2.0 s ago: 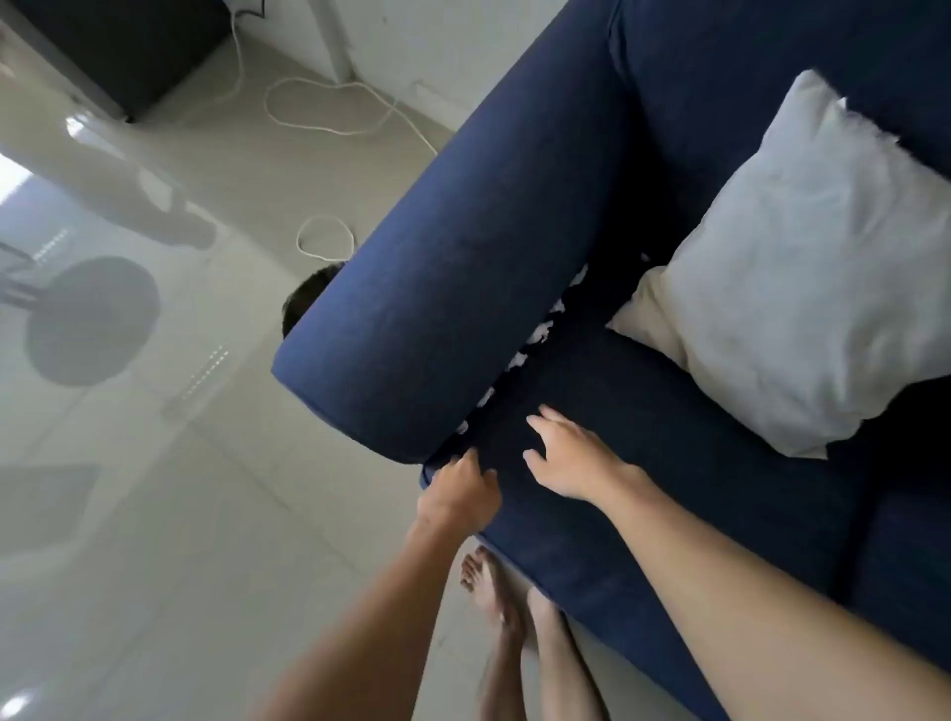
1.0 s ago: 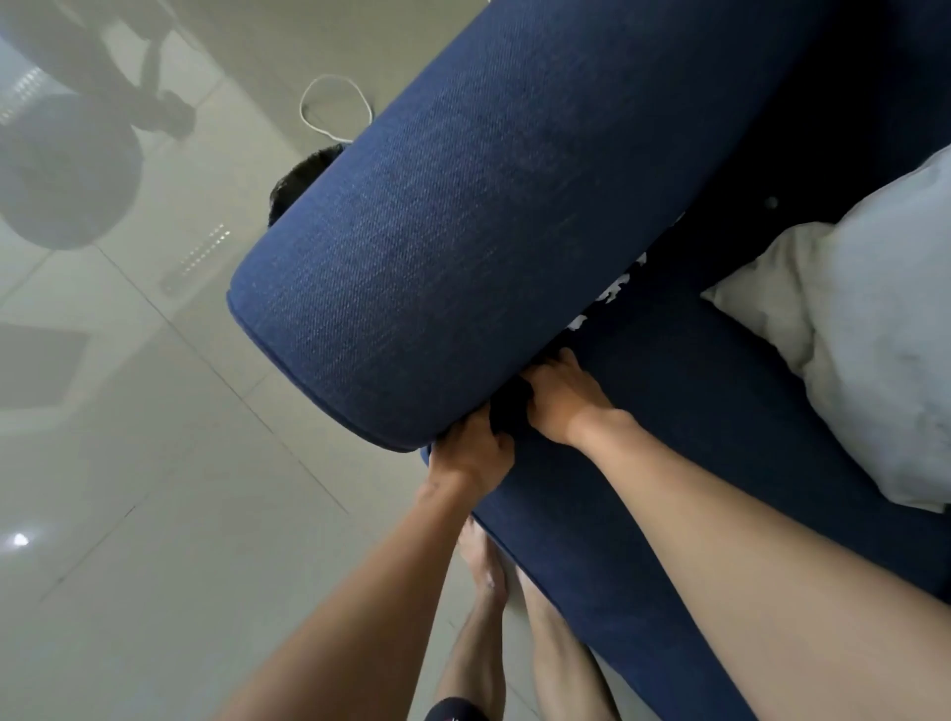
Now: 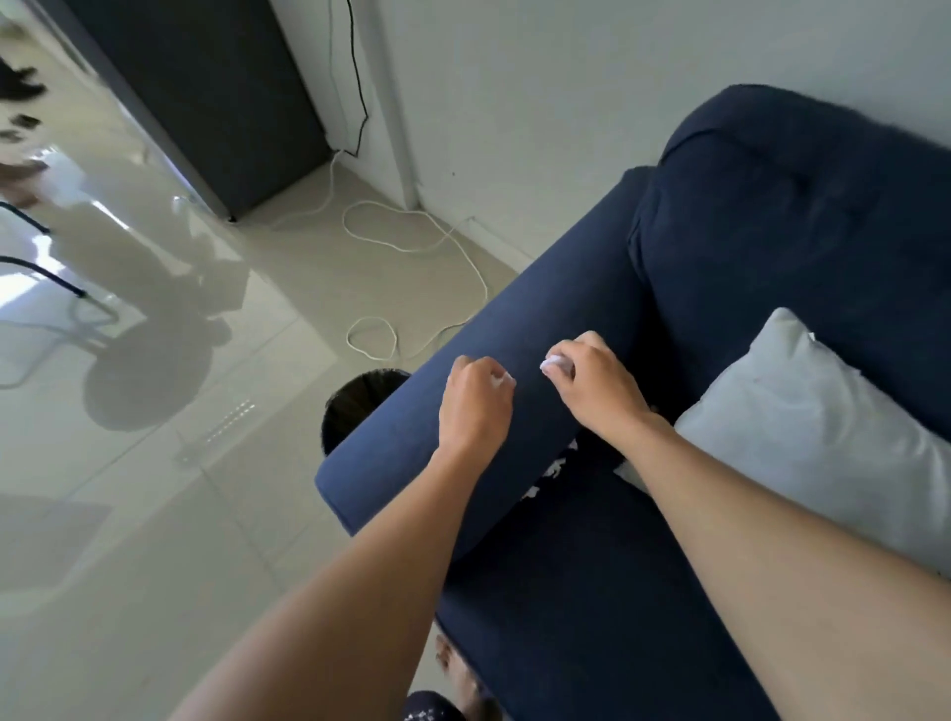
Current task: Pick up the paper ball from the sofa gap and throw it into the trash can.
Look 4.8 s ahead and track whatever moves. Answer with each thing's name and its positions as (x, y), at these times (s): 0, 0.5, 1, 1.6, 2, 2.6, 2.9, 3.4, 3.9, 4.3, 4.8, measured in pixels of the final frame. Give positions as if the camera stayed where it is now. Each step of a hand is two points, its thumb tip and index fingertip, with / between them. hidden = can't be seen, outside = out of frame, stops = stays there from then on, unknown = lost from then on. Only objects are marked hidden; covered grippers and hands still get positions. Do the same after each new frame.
white paper ball: (504, 381) (342, 369) (314, 383) hidden hidden hidden hidden hidden hidden hidden hidden
white paper ball: (554, 363) (379, 338) (342, 360) hidden hidden hidden hidden hidden hidden hidden hidden
white paper ball: (530, 492) (530, 492) (530, 492) (530, 492) (530, 492) (530, 492) (530, 492) (535, 493) (539, 495) (560, 466) (506, 355)
white paper ball: (554, 468) (554, 468) (554, 468) (554, 468) (554, 468) (554, 468) (554, 468) (554, 468) (559, 470) (595, 455) (556, 341)
left hand: (500, 372)/(504, 378) (337, 362)/(345, 367) (310, 377)/(319, 375) (348, 365)/(341, 357) (505, 354)/(493, 344) (559, 519)/(540, 498) (550, 526)/(538, 491) (552, 514)/(539, 474) (547, 508)/(543, 495) (564, 461)/(556, 461) (503, 350)/(499, 371)
right hand: (550, 360)/(551, 366) (377, 341)/(389, 351) (356, 363)/(354, 361) (397, 338)/(399, 327) (544, 345)/(552, 327) (594, 483)/(592, 464) (567, 496)/(557, 481) (554, 491)/(542, 476) (568, 478)/(578, 493) (598, 457)/(602, 449) (552, 332)/(566, 358)

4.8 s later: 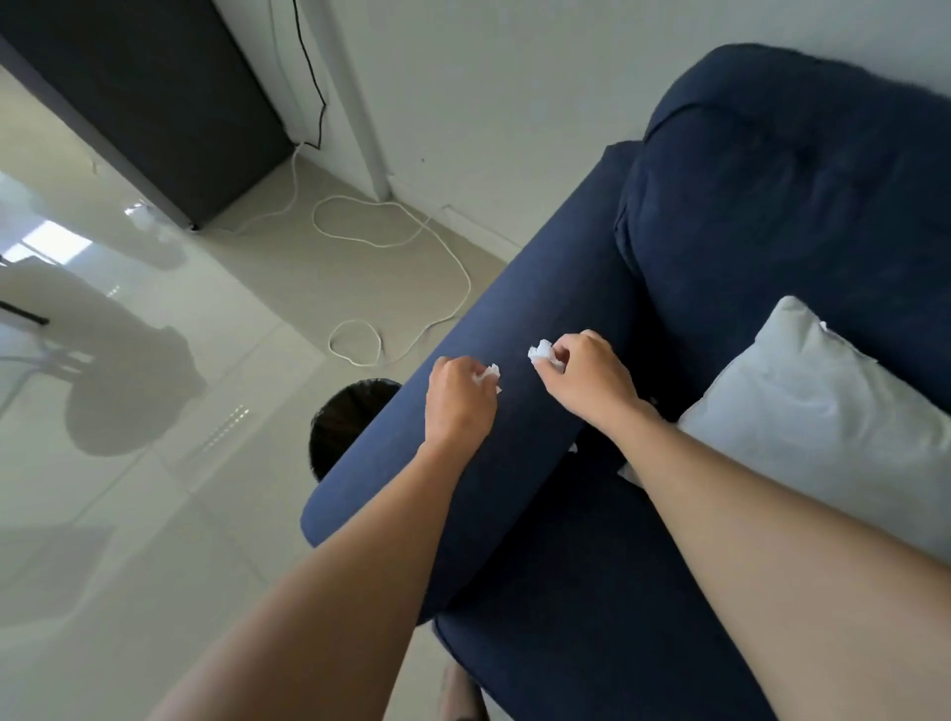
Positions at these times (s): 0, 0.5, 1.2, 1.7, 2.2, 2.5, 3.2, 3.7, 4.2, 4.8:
white paper ball: (490, 375) (295, 384) hidden hidden hidden hidden hidden hidden hidden hidden
white paper ball: (544, 354) (333, 351) hidden hidden hidden hidden hidden hidden hidden hidden
white paper ball: (572, 447) (572, 447) (572, 447) (572, 447) (572, 447) (572, 447) (572, 447) (573, 446) (617, 407) (492, 325)
white paper ball: (594, 416) (594, 416) (594, 416) (594, 416) (594, 416) (594, 416) (594, 416) (598, 423) (645, 384) (557, 307)
left hand: (486, 370)/(484, 392) (294, 383)/(296, 383) (299, 373)/(295, 377) (507, 338)/(498, 346) (607, 452)/(592, 441) (585, 477)/(575, 457) (596, 473)/(583, 438) (595, 471)/(581, 438) (623, 409)/(611, 409) (490, 316)/(495, 333)
right hand: (538, 345)/(557, 372) (344, 352)/(351, 365) (339, 355)/(346, 340) (554, 340)/(571, 310) (643, 437)/(650, 413) (612, 451)/(604, 435) (596, 434)/(587, 424) (610, 427)/(604, 426) (657, 382)/(654, 387) (565, 305)/(567, 311)

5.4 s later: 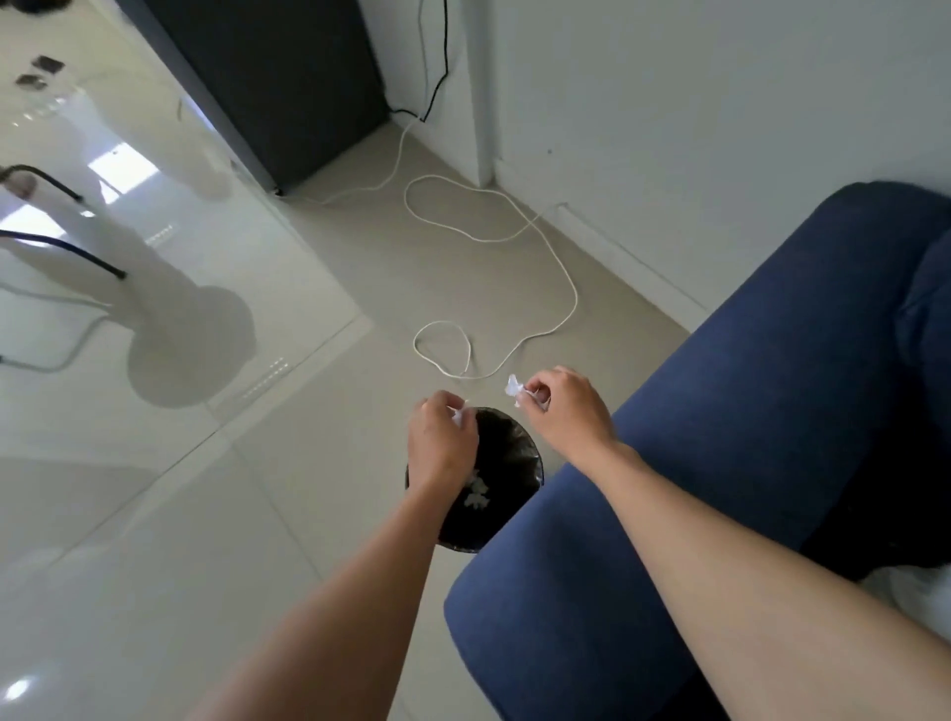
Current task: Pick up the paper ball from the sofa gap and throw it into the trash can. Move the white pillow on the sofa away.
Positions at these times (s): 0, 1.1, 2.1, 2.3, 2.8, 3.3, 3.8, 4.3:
white pillow: (914, 598) (914, 598) outside outside outside outside (905, 718) outside
left hand: (466, 407)/(462, 406) (561, 399)/(534, 373) outside outside outside outside outside outside
right hand: (525, 391)/(529, 396) (596, 387)/(610, 350) outside outside outside outside outside outside

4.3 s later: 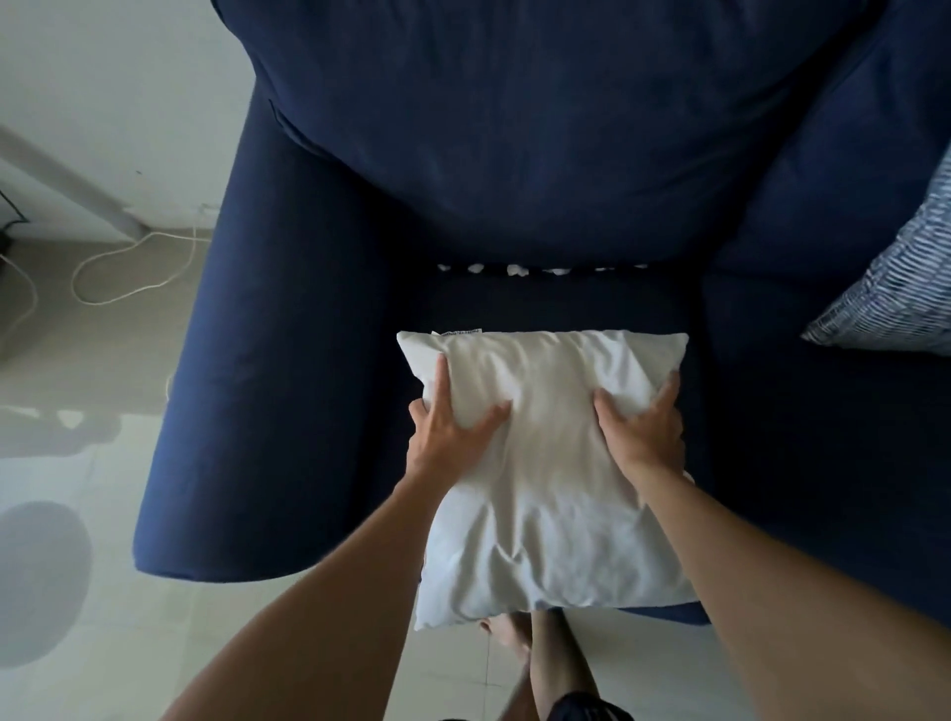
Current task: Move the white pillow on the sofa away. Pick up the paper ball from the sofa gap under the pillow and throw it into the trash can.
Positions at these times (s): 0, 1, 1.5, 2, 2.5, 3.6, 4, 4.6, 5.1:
white pillow: (547, 473) (540, 454) stops
white paper ball: (444, 268) (444, 268) (444, 268) (445, 272) (444, 274) (91, 349) (67, 426) hidden hidden
white paper ball: (475, 268) (475, 268) (475, 268) (479, 266) (479, 256) (99, 300) (83, 384) hidden hidden
left hand: (511, 398)/(440, 353) (464, 268)/(436, 255) (438, 276)/(438, 261) (449, 292)/(457, 270) (448, 273)/(443, 269) (82, 348)/(87, 348) (49, 432)/(61, 430) (88, 377)/(88, 373) (340, 238)/(334, 228)
right hand: (601, 387)/(675, 370) (493, 274)/(515, 259) (470, 286)/(478, 266) (475, 293)/(471, 263) (477, 256)/(474, 256) (84, 287)/(110, 298) (75, 381)/(82, 382) (107, 332)/(127, 312) (382, 234)/(410, 222)

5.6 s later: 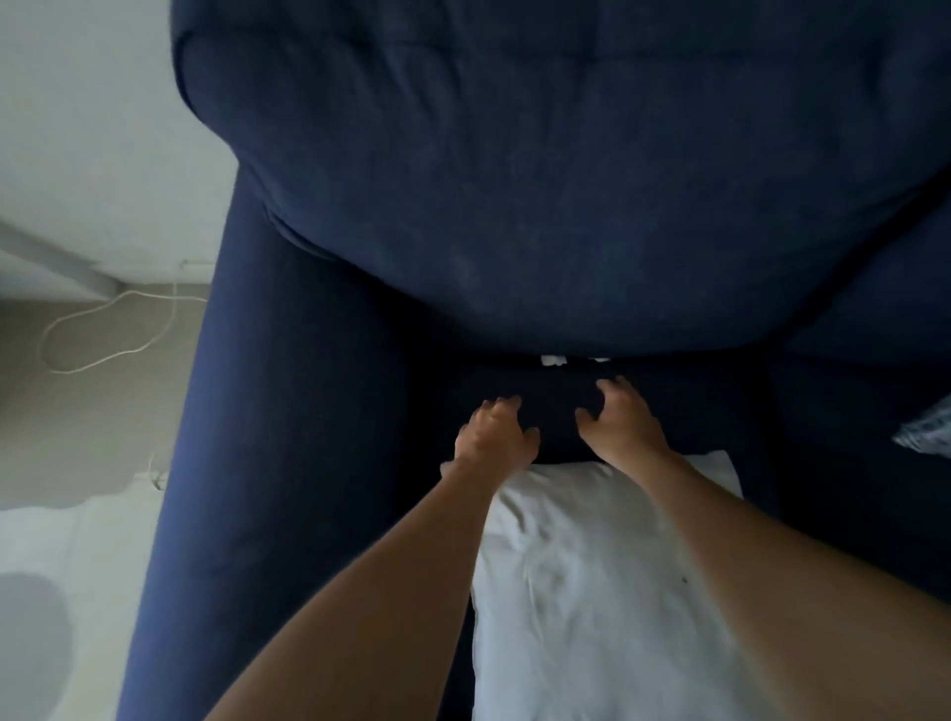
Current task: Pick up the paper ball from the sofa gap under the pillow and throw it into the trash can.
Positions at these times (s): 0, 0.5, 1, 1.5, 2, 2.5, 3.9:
white paper ball: (553, 360) (553, 360) (548, 362) (544, 368) (395, 337) (2, 530) hidden
white paper ball: (600, 358) (600, 358) (597, 361) (594, 365) (461, 309) (99, 470) hidden
left hand: (536, 427)/(515, 393) (559, 391)/(557, 350) (557, 393)/(558, 356) (552, 368)/(538, 357) (403, 333)/(389, 342) outside/(7, 531) (408, 439)/(395, 417)
right hand: (580, 408)/(600, 382) (589, 387)/(583, 354) (589, 392)/(580, 357) (593, 365)/(594, 363) (438, 312)/(446, 311) (72, 487)/(93, 473) (460, 420)/(468, 376)

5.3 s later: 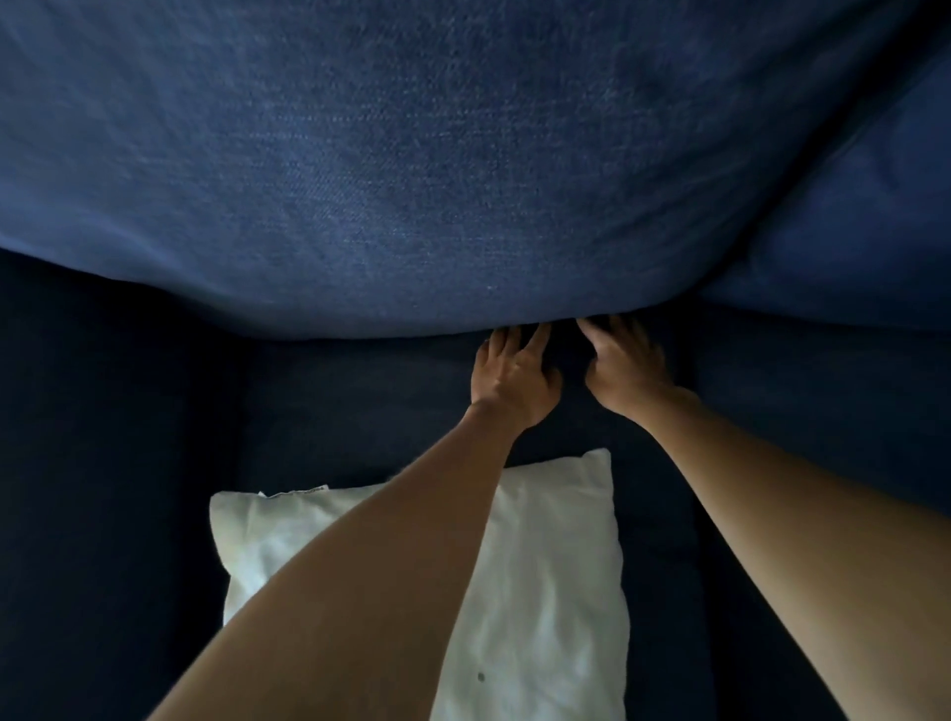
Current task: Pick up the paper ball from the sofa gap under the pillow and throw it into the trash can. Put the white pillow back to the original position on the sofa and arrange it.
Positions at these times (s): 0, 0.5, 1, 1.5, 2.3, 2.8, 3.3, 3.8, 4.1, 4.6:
white paper ball: hidden hidden (517, 346) (456, 382) outside outside hidden hidden hidden hidden
white paper ball: hidden hidden hidden (526, 347) outside outside hidden hidden hidden hidden
left hand: (556, 368)/(541, 308) (556, 373)/(533, 307) (525, 400)/(517, 333) (456, 379)/(444, 375) outside outside outside outside (9, 627)/(33, 525) (321, 672)/(272, 601)
right hand: (597, 366)/(574, 301) (596, 355)/(591, 306) (580, 376)/(582, 300) (521, 349)/(533, 348) outside outside outside outside (96, 595)/(172, 500) (471, 638)/(596, 594)

